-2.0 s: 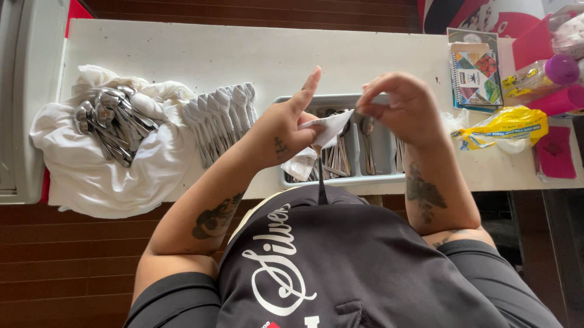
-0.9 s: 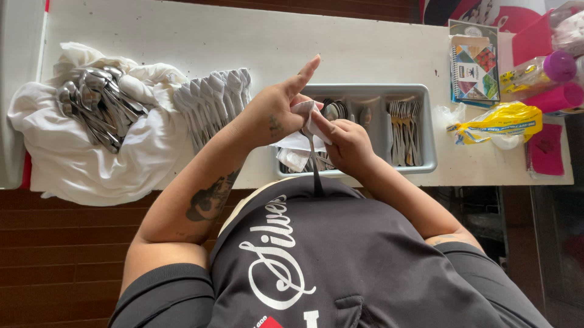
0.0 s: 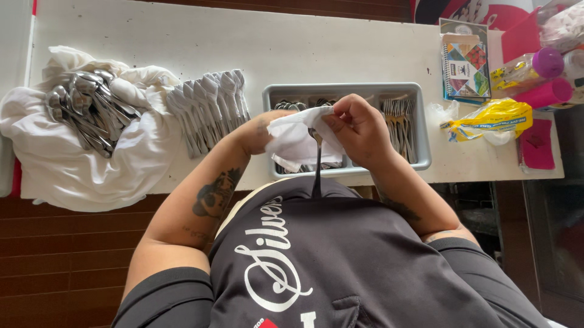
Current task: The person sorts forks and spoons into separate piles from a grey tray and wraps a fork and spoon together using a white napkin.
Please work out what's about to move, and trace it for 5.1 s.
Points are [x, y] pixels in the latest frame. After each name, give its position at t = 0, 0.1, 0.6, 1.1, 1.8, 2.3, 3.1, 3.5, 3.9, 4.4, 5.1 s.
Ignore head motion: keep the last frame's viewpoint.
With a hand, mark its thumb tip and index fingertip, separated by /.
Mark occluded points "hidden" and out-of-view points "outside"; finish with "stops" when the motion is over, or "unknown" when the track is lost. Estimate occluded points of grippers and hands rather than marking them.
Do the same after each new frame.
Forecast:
metal spoon and fork pair: [319, 151] [319, 151] [321, 151] [322, 152] [316, 156] [285, 149] [263, 139] [268, 138] [262, 129] [258, 120] [263, 113]
white paper napkin: [299, 135] [301, 136] [319, 137] [316, 141] [308, 140] [278, 140] [255, 129] [262, 137] [260, 132] [242, 117] [244, 106]
left hand: [300, 135]/[312, 131] [301, 129]/[317, 120] [315, 164]/[319, 154] [298, 177]/[293, 170] [311, 158]/[312, 141] [267, 114]/[275, 119] [233, 110]/[250, 115] [248, 112]/[264, 106] [242, 111]/[248, 99] [232, 106]/[240, 95] [242, 111]/[241, 93]
right hand: [326, 118]/[334, 118] [326, 119]/[335, 118] [326, 124]/[336, 118] [328, 127]/[336, 118] [316, 132]/[319, 118] [289, 146]/[286, 119] [270, 135]/[272, 107] [261, 123]/[263, 117] [287, 143]/[254, 119] [283, 138]/[284, 148] [292, 126]/[293, 144]

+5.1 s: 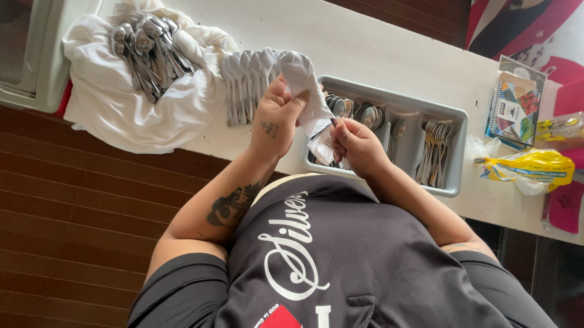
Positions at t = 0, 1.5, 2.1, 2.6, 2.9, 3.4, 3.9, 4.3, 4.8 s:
metal spoon and fork pair: [319, 100] [323, 112] [318, 113] [316, 108] [322, 114] [346, 115] [343, 114] [349, 115] [356, 123]
white paper napkin: [306, 89] [308, 95] [301, 93] [301, 90] [304, 95] [322, 90] [331, 91] [329, 93] [339, 98]
left hand: [303, 93]/[306, 76] [319, 102]/[326, 105] [313, 104]/[321, 105] [318, 107]/[323, 107] [322, 110]/[328, 111] [336, 107]/[341, 108] [337, 103]/[342, 106] [337, 106]/[342, 106] [349, 110]/[353, 111]
right hand: [341, 121]/[336, 138] [336, 140]/[333, 150] [336, 134]/[331, 143] [334, 140]/[333, 143] [340, 141]/[338, 147] [380, 139]/[371, 156] [357, 151]/[352, 152] [375, 143]/[367, 156] [378, 147]/[366, 169]

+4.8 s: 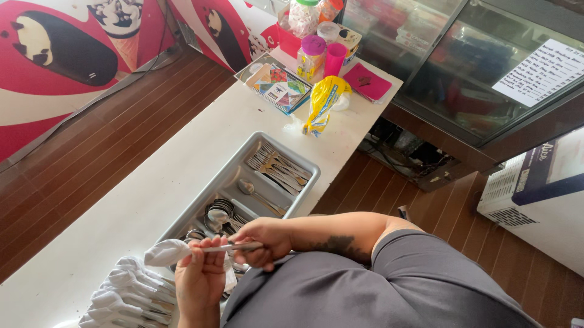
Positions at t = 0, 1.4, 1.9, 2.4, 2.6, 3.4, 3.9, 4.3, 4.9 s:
metal spoon and fork pair: [205, 250] [176, 276] [184, 277] [187, 280] [180, 282] [203, 246] [206, 253] [207, 258] [142, 300]
white paper napkin: [176, 252] [153, 285] [161, 286] [163, 295] [156, 293] [180, 246] [188, 250] [187, 258] [122, 301]
left hand: [193, 248]/[197, 243] [197, 257]/[200, 256] [203, 256]/[204, 260] [208, 260]/[212, 260] [203, 251]/[211, 249] [200, 250]/[200, 241] [211, 248]/[213, 242] [212, 252]/[213, 246] [146, 293]/[149, 284]
right hand: [235, 240]/[247, 262] [224, 266]/[222, 266] [219, 256]/[239, 267] [225, 256]/[241, 262] [220, 270]/[224, 272] [236, 245]/[241, 263] [242, 246]/[247, 256] [241, 250]/[244, 252] [266, 229]/[260, 210]

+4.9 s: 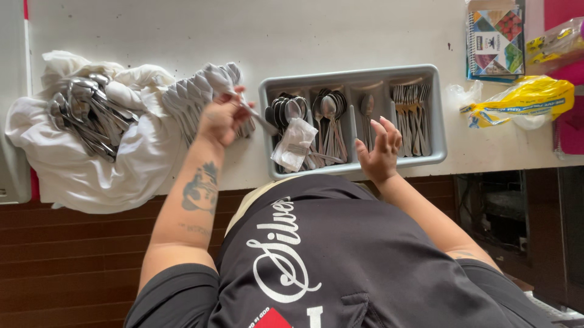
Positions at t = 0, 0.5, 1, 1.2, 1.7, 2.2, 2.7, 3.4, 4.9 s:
metal spoon and fork pair: [242, 102] [216, 104] [220, 101] stops
white paper napkin: [225, 88] [211, 90] [214, 86] stops
bunch of folded white napkins: [294, 144] [294, 144] [294, 144] [294, 144] [303, 134] [297, 131] [299, 137] [298, 135] [295, 135]
metal fork: [324, 158] [324, 158] [324, 158] [324, 158] [324, 153] [328, 141] [326, 145] [326, 143] [321, 146]
left hand: [236, 98]/[242, 94] [220, 103]/[189, 76] [179, 99]/[183, 102] [193, 117]/[187, 102] [305, 157]/[299, 134] [293, 149]/[293, 134] [286, 147]/[294, 130] [300, 159]/[293, 134] [278, 141]/[288, 136]
right hand: [359, 141]/[372, 122] [354, 143]/[367, 125] [354, 143]/[362, 131] [355, 142]/[359, 133] [322, 155]/[328, 151] [332, 141]/[338, 142] [326, 146]/[334, 150] [327, 144]/[336, 148] [326, 148]/[328, 147]

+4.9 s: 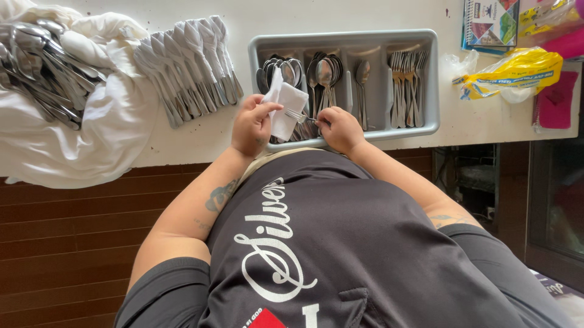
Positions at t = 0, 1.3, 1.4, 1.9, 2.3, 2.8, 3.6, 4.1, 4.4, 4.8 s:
bunch of folded white napkins: [285, 108] [300, 113] [299, 113] [297, 111] [288, 111] [279, 106] [306, 102] [317, 109] stops
left hand: [267, 113]/[278, 108] [292, 120]/[286, 106] [290, 120]/[284, 106] [306, 125]/[309, 110] [298, 124]/[299, 96] [293, 120]/[290, 96] [307, 116]/[296, 79] [312, 112]/[313, 88] [295, 106]/[301, 86] [297, 112]/[301, 88]
right hand: [318, 122]/[320, 122] [321, 109]/[322, 96] [320, 106]/[322, 95] [313, 112]/[314, 100] [311, 111]/[309, 105] [309, 120]/[307, 115] [329, 101]/[319, 93] [321, 109]/[326, 91] stops

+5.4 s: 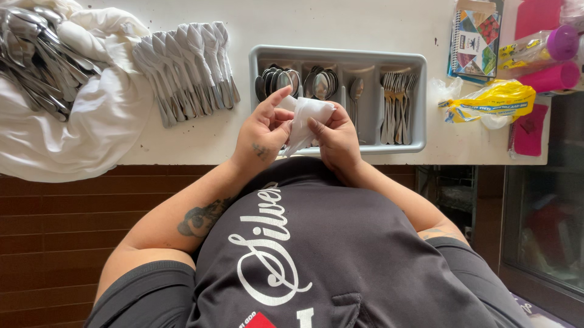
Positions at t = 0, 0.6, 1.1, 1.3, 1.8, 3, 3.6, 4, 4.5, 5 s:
bunch of folded white napkins: [307, 121] [294, 118] [285, 122] [281, 112] [303, 118] [302, 122] [301, 121] [301, 120] [278, 102] [282, 106]
white paper napkin: hidden hidden hidden hidden hidden [314, 125] [313, 125] [312, 125] [324, 115] [337, 116]
left hand: [290, 124]/[288, 89] [280, 116]/[294, 112] [242, 84]/[251, 69] [232, 84]/[240, 70] [283, 111]/[302, 100] [286, 135]/[302, 96] [287, 132]/[301, 98] [294, 118]/[303, 95] [279, 109]/[281, 80] [277, 113]/[279, 84]
right hand: [314, 120]/[316, 106] [313, 121]/[311, 111] [310, 123]/[307, 115] [319, 114]/[310, 107] [314, 119]/[309, 108] [311, 121]/[307, 108] [311, 121]/[307, 109] [310, 122]/[308, 109] [331, 107]/[328, 101] [344, 104]/[337, 101]

